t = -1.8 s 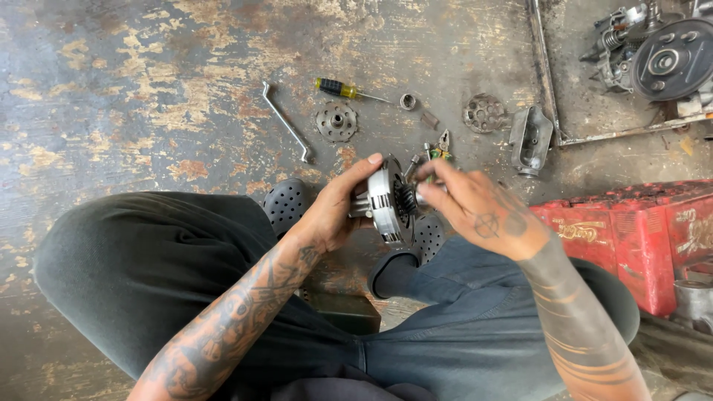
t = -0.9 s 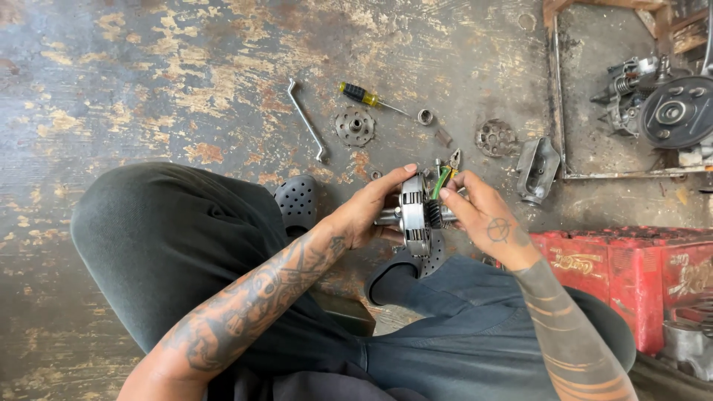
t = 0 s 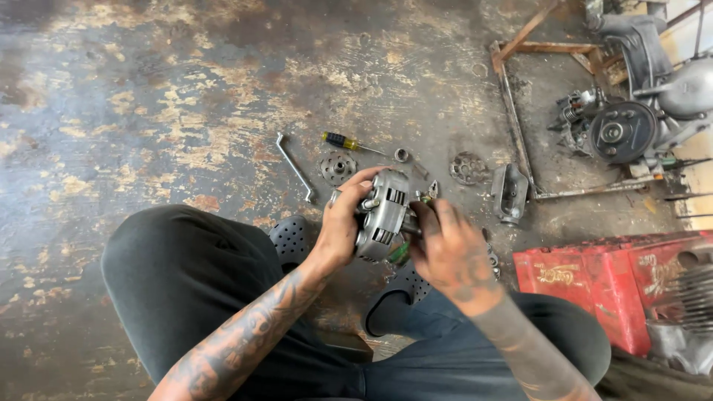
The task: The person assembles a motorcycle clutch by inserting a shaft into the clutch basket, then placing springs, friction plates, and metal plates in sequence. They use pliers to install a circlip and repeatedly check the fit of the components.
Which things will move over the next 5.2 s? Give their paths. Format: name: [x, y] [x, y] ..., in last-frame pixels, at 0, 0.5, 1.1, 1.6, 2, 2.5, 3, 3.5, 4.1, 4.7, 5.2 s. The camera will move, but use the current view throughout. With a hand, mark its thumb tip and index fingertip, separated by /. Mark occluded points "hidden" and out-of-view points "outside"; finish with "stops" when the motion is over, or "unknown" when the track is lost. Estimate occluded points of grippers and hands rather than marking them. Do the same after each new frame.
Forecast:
round metal clutch basket assembly with shaft: [385, 215] [385, 244] [378, 255] [379, 222] [387, 228] [383, 224] [402, 227] [385, 285] [404, 236] [391, 275] [386, 249]
left hand: [375, 188]/[396, 168] [386, 218]/[410, 199] [394, 230]/[424, 216] [367, 195]/[377, 179] [374, 208]/[391, 183] [379, 193]/[389, 192] [396, 201]/[404, 182] [416, 256]/[426, 264] [395, 214]/[409, 192] [399, 251]/[433, 263] [376, 207]/[432, 228]
right hand: [413, 239]/[417, 207] [407, 247]/[389, 253] [361, 296]/[355, 289] [403, 224]/[404, 220] [384, 245]/[383, 251] [384, 255]/[394, 250] [379, 235]/[389, 241] [376, 330]/[375, 321] [413, 258]/[408, 232] [383, 320]/[378, 322] [365, 310]/[448, 214]

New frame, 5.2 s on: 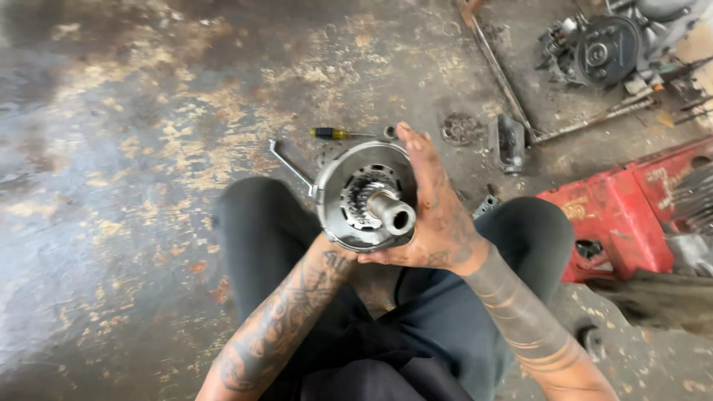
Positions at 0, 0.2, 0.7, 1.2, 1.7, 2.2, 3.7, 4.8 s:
round metal clutch basket assembly with shaft: [368, 197] [381, 197] [398, 192] [401, 189] [399, 198] [400, 192] [405, 191] [401, 197]
left hand: [354, 162]/[415, 173] [346, 166]/[414, 187] [341, 165]/[394, 220] [378, 182]/[387, 142] [391, 171]/[400, 159] [388, 158]/[399, 143] [383, 183]/[387, 145] [381, 184]/[386, 156]
right hand: [358, 256]/[405, 145] [365, 257]/[417, 145] [380, 244]/[430, 140] [391, 240]/[413, 147] [409, 226]/[441, 145] [412, 198]/[427, 167] [406, 163]/[399, 150] [394, 164]/[388, 152]

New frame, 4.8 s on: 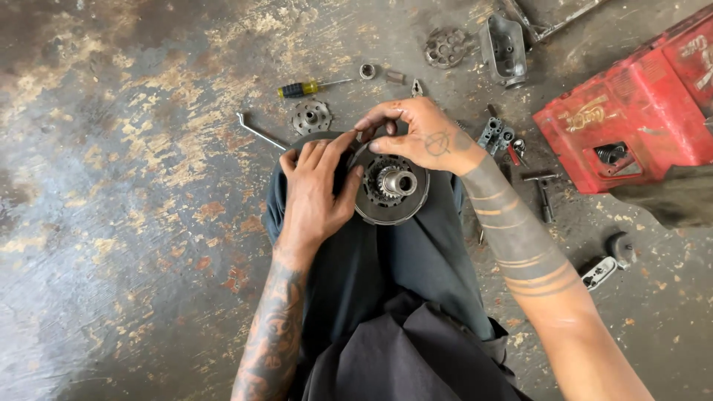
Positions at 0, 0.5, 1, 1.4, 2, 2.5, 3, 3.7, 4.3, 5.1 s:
round metal clutch basket assembly with shaft: [388, 180] [382, 175] [382, 166] [381, 167] [381, 162] [376, 161] [371, 176] [383, 194] stops
thin wire circlip ring: hidden hidden hidden hidden hidden [379, 149] [374, 170] [403, 180] [389, 154] [208, 139]
left hand: [360, 170]/[359, 136] [355, 155]/[372, 126] [377, 132]/[375, 116] [383, 133]/[372, 121] [374, 123]/[371, 115] [367, 126]/[364, 120] [365, 138]/[359, 132] [375, 164]/[367, 156] [350, 180]/[349, 157] [189, 119]/[192, 115]
right hand: [371, 143]/[361, 129] [416, 171]/[420, 142] [394, 139]/[409, 125] [393, 138]/[408, 136] [400, 135]/[403, 126] [401, 142]/[394, 140] [408, 183]/[414, 154] [434, 146]/[429, 124] [453, 144]/[461, 130] [389, 224]/[397, 150]

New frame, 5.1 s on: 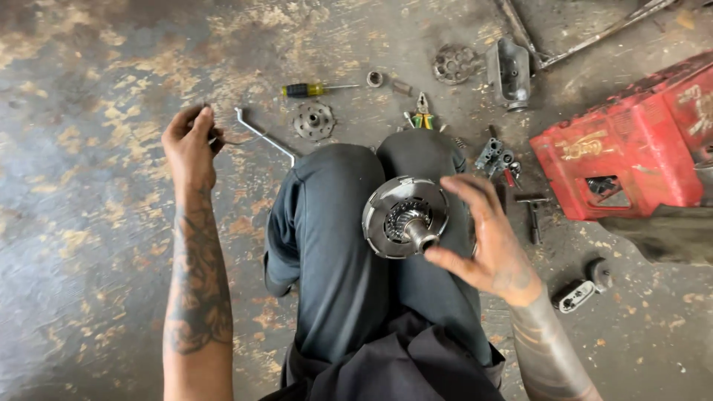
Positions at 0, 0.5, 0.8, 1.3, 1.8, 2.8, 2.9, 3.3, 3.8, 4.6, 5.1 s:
round metal clutch basket assembly with shaft: [405, 217] [403, 202] [401, 202] [427, 194] [344, 185] [324, 133] [322, 136] [335, 146] [266, 122] [268, 126] [269, 130]
thin wire circlip ring: [226, 136] [236, 144] [242, 130] stops
dark clutch friction plate: hidden hidden hidden hidden [348, 177] [335, 129] [338, 132] [387, 77] [370, 55] [369, 70] [383, 105]
left hand: [205, 111]/[207, 105] [213, 136]/[210, 139] [221, 141]/[207, 145] [259, 115]/[261, 73] [238, 149]/[336, 112] [275, 105]/[312, 107] [281, 100]/[320, 104] [293, 107]/[332, 112] [209, 104]/[265, 93] [226, 145]/[263, 134] [217, 144]/[253, 135]
right hand: [425, 255]/[443, 181] [370, 235]/[430, 164] [371, 242]/[430, 160] [391, 254]/[494, 126] [345, 283]/[406, 60] [325, 182]/[320, 36] [324, 171]/[316, 37] [389, 34]/[367, 25] [390, 35]/[389, 19] [399, 89]/[395, 110] [426, 135]/[418, 154]

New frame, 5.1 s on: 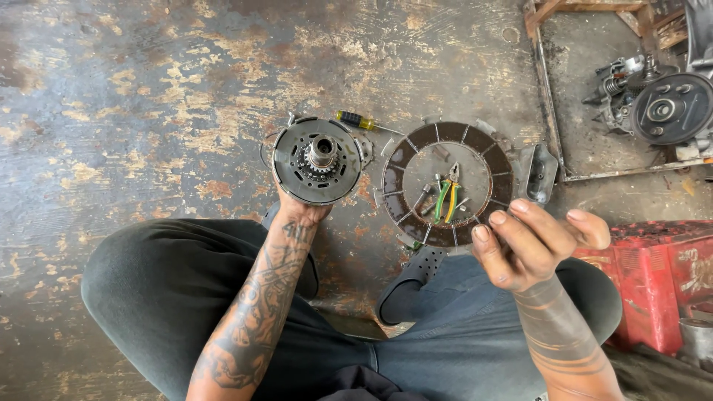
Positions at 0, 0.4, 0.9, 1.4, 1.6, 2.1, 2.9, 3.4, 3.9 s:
round metal clutch basket assembly with shaft: [317, 162] [318, 163] [330, 160] [324, 185] [328, 190] [314, 194] [358, 188] [360, 199] [375, 187]
dark clutch friction plate: [447, 184] [447, 189] [430, 116] [417, 128] [412, 145] [400, 155] [401, 131] stops
left hand: [270, 158]/[302, 161] [274, 156]/[303, 162] [282, 161]/[306, 170] [283, 166]/[302, 177] [284, 170]/[301, 182] [290, 178]/[304, 191] [296, 172]/[307, 183] [323, 167]/[331, 180] [361, 147]/[366, 164]
right hand: [484, 222]/[476, 235] [484, 227]/[479, 240] [451, 114]/[454, 115] [424, 133]/[428, 129] [418, 149]/[420, 146] [400, 167]/[402, 162] [407, 60]/[399, 54] [390, 171]/[392, 142] [394, 164]/[403, 154]

